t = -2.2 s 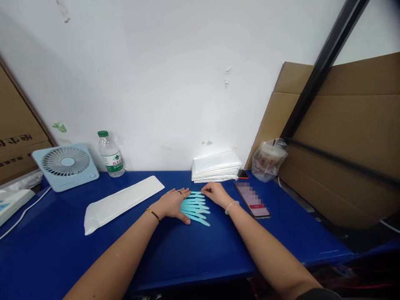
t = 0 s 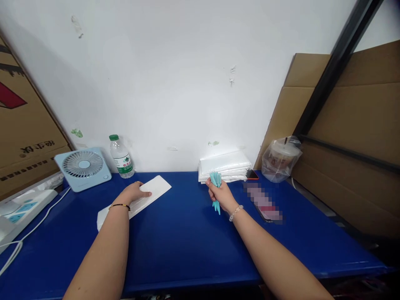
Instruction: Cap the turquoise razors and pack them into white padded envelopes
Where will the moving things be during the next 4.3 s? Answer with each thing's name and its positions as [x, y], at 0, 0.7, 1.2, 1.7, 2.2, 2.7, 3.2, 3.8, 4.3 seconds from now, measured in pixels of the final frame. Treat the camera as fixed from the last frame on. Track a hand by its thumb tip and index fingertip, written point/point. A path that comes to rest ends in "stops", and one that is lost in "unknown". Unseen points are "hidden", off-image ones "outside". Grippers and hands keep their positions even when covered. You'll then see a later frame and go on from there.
bunch of turquoise razors: [216, 192] [219, 192] [227, 185] [199, 205] [211, 203] [230, 178] [225, 180] [218, 168] [198, 170]
white padded envelope: [134, 200] [187, 219] [181, 191] [171, 184] [177, 197] [185, 194] [186, 193] [187, 190] [179, 198]
left hand: [150, 192]/[143, 186] [181, 201]/[178, 187] [185, 186]/[181, 171] [158, 169]/[149, 164] [184, 218]/[198, 186] [194, 201]/[199, 187] [195, 201]/[200, 185] [199, 201]/[202, 179] [196, 192]/[195, 176]
right hand: [207, 182]/[208, 183] [209, 182]/[211, 183] [217, 175]/[216, 175] [204, 204]/[196, 200] [209, 205]/[200, 205] [233, 165]/[230, 171] [230, 167]/[223, 174] [218, 150]/[215, 158] [184, 174]/[187, 169]

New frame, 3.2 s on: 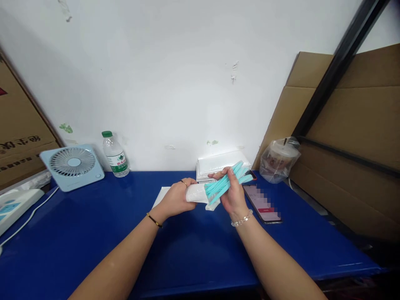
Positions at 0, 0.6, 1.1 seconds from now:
bunch of turquoise razors: [226, 182] [219, 170] [198, 171]
left hand: [194, 203]/[199, 186] [198, 203]/[201, 181] [196, 194]/[194, 177]
right hand: [231, 169]/[224, 175] [219, 150]/[216, 159] [183, 176]/[186, 170]

